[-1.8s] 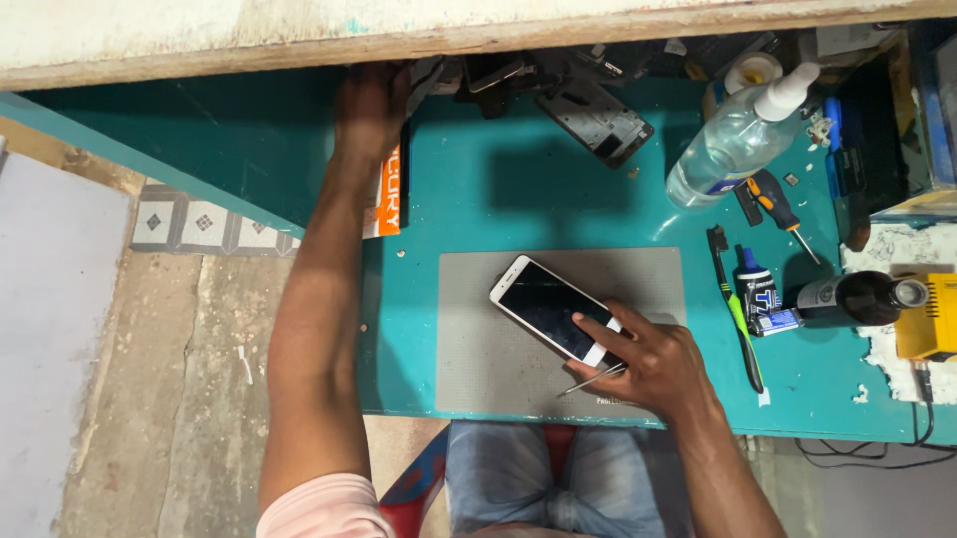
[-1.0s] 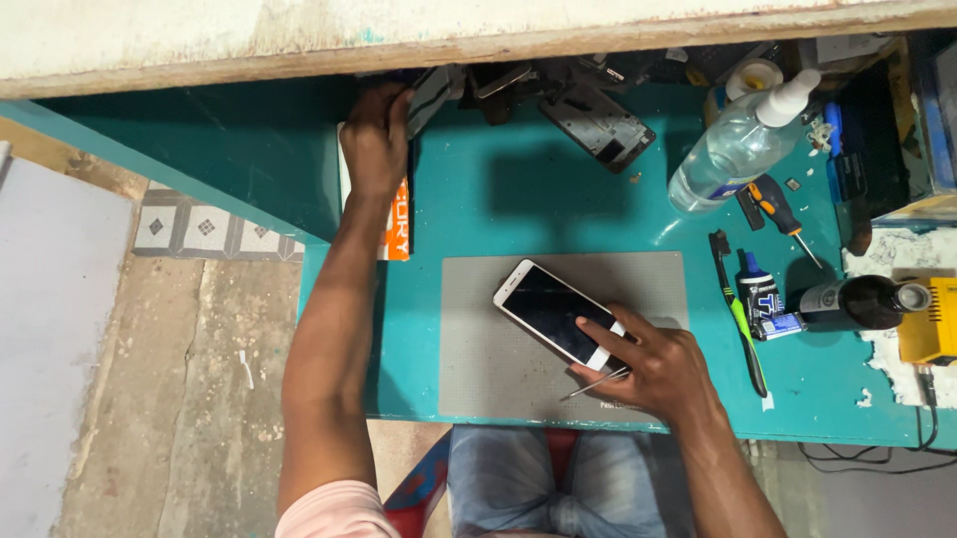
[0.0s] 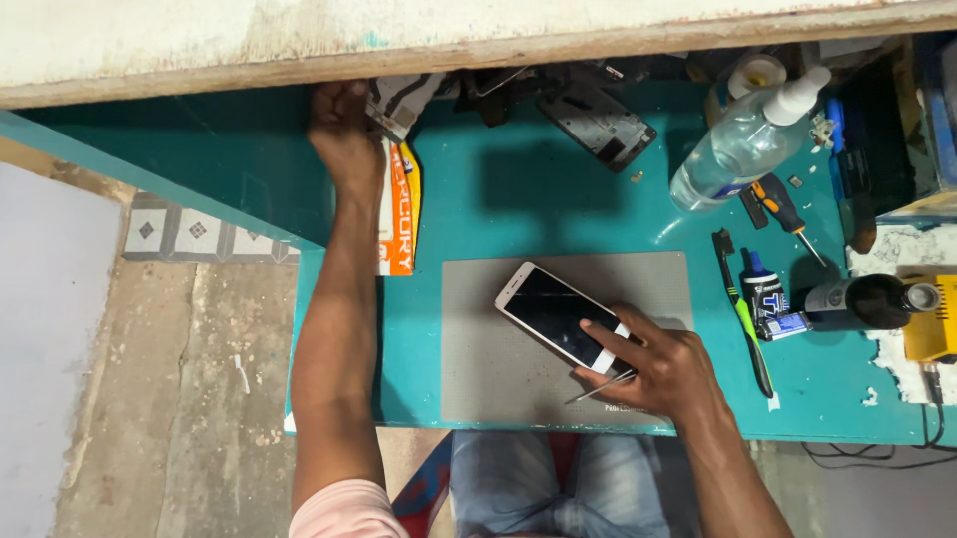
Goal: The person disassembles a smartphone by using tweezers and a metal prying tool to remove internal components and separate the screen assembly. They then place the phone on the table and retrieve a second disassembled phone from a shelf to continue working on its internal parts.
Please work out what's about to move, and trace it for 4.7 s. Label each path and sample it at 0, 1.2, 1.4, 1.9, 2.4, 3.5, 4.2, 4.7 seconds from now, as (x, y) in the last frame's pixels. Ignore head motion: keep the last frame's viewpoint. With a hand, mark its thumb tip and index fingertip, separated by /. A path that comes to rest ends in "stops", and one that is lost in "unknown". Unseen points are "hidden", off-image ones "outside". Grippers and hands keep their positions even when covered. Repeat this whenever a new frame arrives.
white smartphone: (568, 321) (562, 326) (562, 327) (564, 327) (565, 326) (574, 182) stops
metal tweezers: (601, 387) (601, 388) (600, 389) (603, 389) (605, 387) (620, 229) (702, 352) (702, 352)
silver phone midframe: (401, 102) (477, 126) (470, 120) (458, 133) (438, 153) (488, 321) (540, 363) (546, 365)
black flex cable with orange end: hidden (447, 123) (442, 126) (433, 140) (417, 163) (473, 330) (516, 373) (522, 382)
left hand: (360, 88)/(353, 75) (427, 147)/(441, 152) (438, 162)/(439, 126) (430, 171)/(456, 133) (423, 196)/(453, 131) (492, 368)/(488, 299) (490, 384)/(552, 350) (511, 371)/(560, 363)
right hand: (579, 373)/(588, 325) (585, 371)/(592, 328) (586, 368)/(592, 327) (588, 367)/(595, 328) (590, 365)/(598, 324) (624, 253)/(641, 228) (608, 384)/(615, 345) (547, 363)/(531, 352)

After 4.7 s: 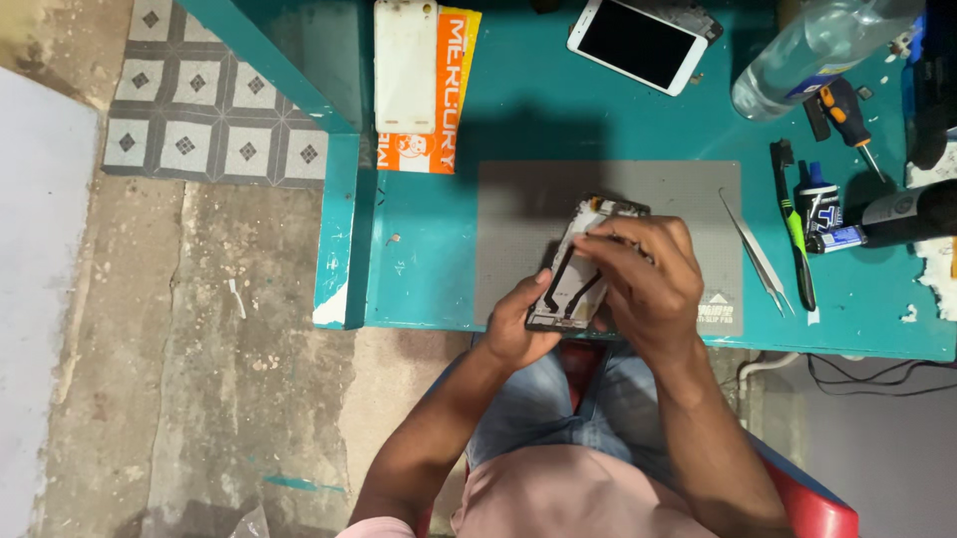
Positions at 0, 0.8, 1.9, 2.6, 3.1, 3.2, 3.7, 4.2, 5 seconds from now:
silver phone midframe: (583, 263) (561, 247) (526, 228) (533, 228) stops
black flex cable with orange end: (559, 278) (541, 292) (512, 283) (521, 286) (526, 281) (526, 279) (530, 290) (535, 292) (568, 289)
left hand: (542, 271)/(593, 265) (520, 262)/(569, 245) (484, 240)/(537, 205) (494, 246)/(544, 210) (506, 249)/(554, 214) (504, 248)/(553, 214) (497, 245)/(548, 218) (500, 246)/(550, 214) (491, 239)/(553, 208)
right hand: (592, 252)/(582, 235) (574, 309)/(566, 309) (579, 316)/(571, 304) (567, 351)/(569, 324) (529, 295)/(531, 269) (534, 295)/(535, 272) (539, 305)/(539, 283) (548, 308)/(544, 287) (574, 303)/(576, 281)

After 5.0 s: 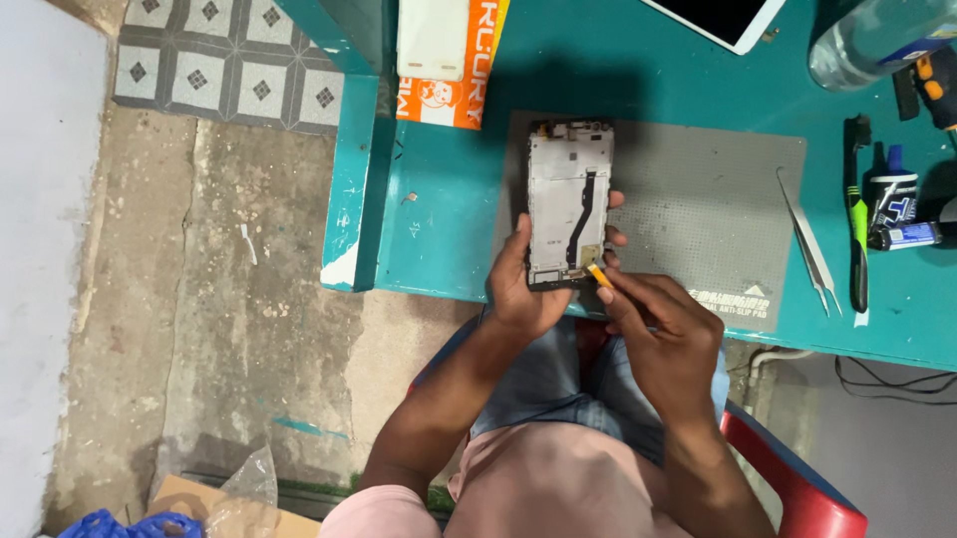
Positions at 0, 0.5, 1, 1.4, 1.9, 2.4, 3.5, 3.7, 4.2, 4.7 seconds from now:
silver phone midframe: (568, 203) (573, 204) (573, 207) (579, 210) (599, 220) (606, 225) (580, 218) (576, 214) (570, 211) (561, 210)
black flex cable with orange end: (598, 275) (594, 261) (602, 325) hidden hidden hidden hidden hidden hidden hidden
left hand: (515, 214)/(589, 182) (520, 219)/(591, 181) (515, 223)/(594, 185) (525, 226)/(599, 193) (545, 227)/(616, 224) (551, 237)/(613, 246) (530, 232)/(596, 202) (524, 228)/(588, 194) (519, 223)/(589, 194) (512, 221)/(582, 189)
right hand: (603, 291)/(608, 266) (603, 278)/(611, 263) (617, 315)/(618, 306) (638, 250)/(649, 227) (630, 208)/(627, 190) (636, 210)/(641, 207) (606, 275)/(607, 272) (604, 284)/(603, 282) (599, 301)/(596, 301) (594, 311)/(592, 315)

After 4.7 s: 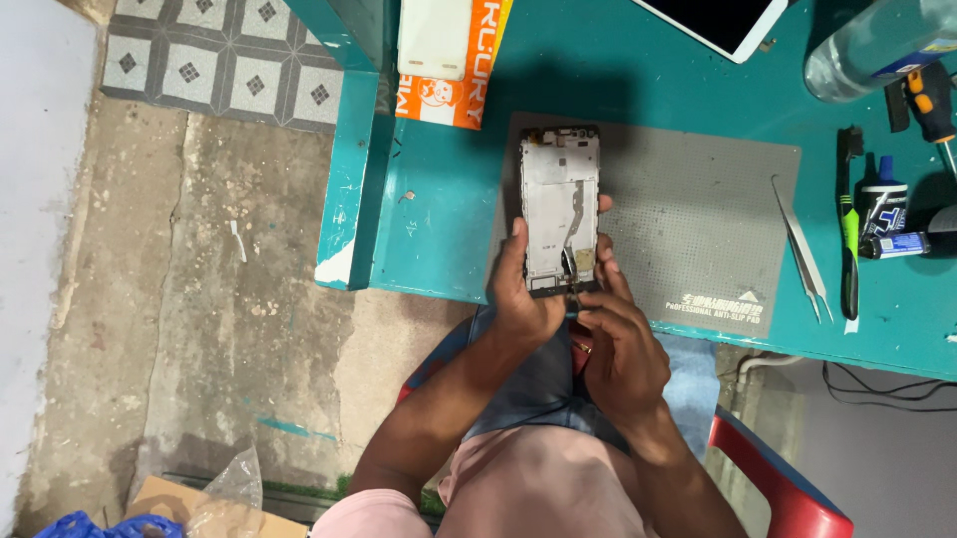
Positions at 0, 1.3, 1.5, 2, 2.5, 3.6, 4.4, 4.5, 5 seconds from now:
metal tweezers: (801, 250) (801, 250) (801, 250) (801, 250) (801, 250) (790, 232) (803, 337) (805, 358) (708, 353)
silver phone midframe: (559, 209) (561, 208) (562, 206) (570, 214) (583, 222) (579, 228) (583, 237) stops
left hand: (510, 219)/(581, 189) (505, 213)/(578, 189) (512, 214)/(581, 190) (555, 240)/(586, 188) (577, 262)/(598, 197) (563, 258)/(602, 205) (558, 277)/(610, 213) (559, 276)/(609, 213) (576, 284)/(613, 213)
right hand: (590, 311)/(588, 315) (614, 324)/(613, 335) (649, 307)/(653, 308) (650, 293)/(671, 269) (569, 321)/(595, 285) (791, 252)/(803, 239) (738, 331)/(760, 320) (743, 345)/(764, 332) (667, 337)/(672, 322)

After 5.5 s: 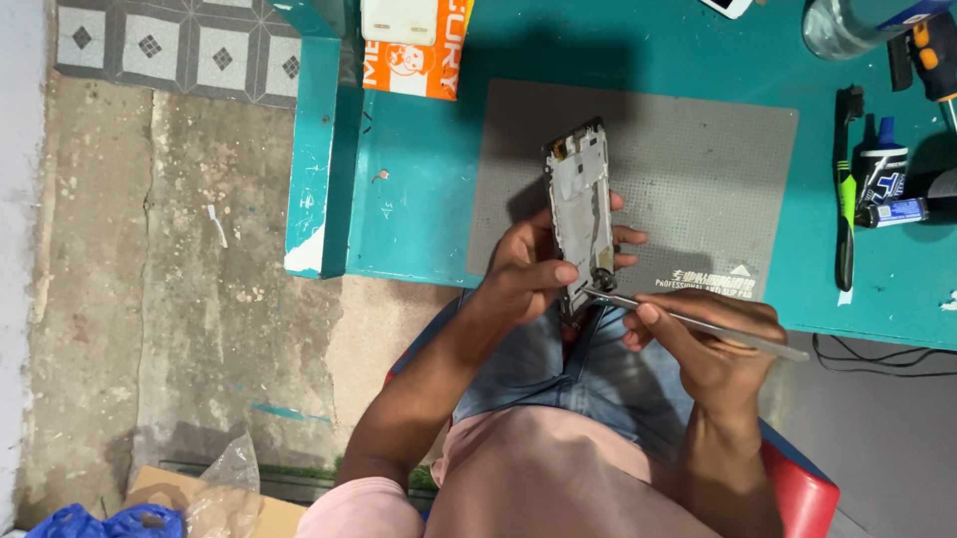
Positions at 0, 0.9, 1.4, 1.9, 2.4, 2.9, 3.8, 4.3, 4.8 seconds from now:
metal tweezers: (698, 324) (740, 318) (762, 199) (767, 191) stops
silver phone midframe: (580, 218) (584, 214) (591, 201) (618, 212) (583, 238) (609, 221) (668, 198) stops
phone display panel with mirrored back: hidden (537, 215) (556, 210) (576, 217) (533, 236) (577, 229) (572, 215) (565, 208) (565, 207)
left hand: (572, 271)/(607, 193) (592, 271)/(597, 180) (619, 252)/(605, 193) (631, 282)/(622, 197) (541, 320)/(603, 186) (550, 245)/(602, 206) (527, 215)/(585, 219) (511, 206)/(569, 194) (522, 190)/(592, 168)
right hand: (650, 304)/(652, 292) (702, 303)/(699, 286) (774, 230)/(766, 178) (604, 318)/(635, 234) (557, 331)/(592, 260) (604, 312)/(625, 242) (728, 262)/(672, 228) (722, 250)/(676, 219) (715, 253)/(668, 215)

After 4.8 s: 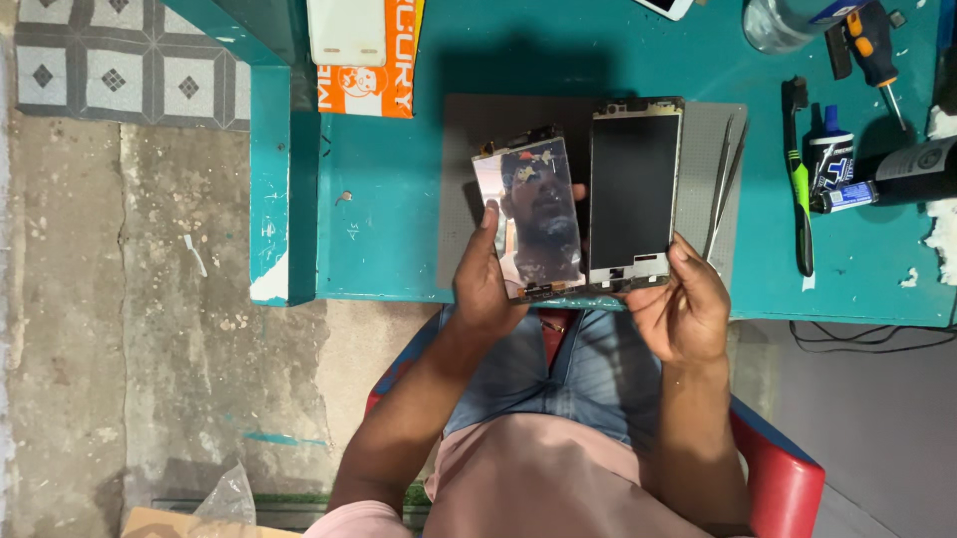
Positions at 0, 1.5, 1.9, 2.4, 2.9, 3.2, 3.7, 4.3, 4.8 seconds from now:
silver phone midframe: (632, 194) (660, 174) (665, 177) (663, 181) (658, 177) (663, 180) (615, 178) (640, 187) (634, 186)
phone display panel with mirrored back: (528, 217) (514, 204) (458, 188) (430, 175) (389, 151) (398, 157) (359, 179) stops
left hand: (486, 201)/(554, 175) (452, 194)/(532, 166) (439, 202)/(476, 163) (412, 202)/(427, 157) (421, 209)/(319, 141) (426, 203)/(329, 141) (445, 234)/(405, 196) (674, 399)/(642, 378) (608, 344)/(607, 331)
right hand: (683, 251)/(636, 216) (699, 241)/(659, 211) (704, 243)/(669, 218) (703, 248)/(665, 221) (698, 246)/(662, 225) (700, 247)/(665, 226) (665, 234)/(630, 218) (689, 230)/(654, 217) (682, 231)/(648, 211)

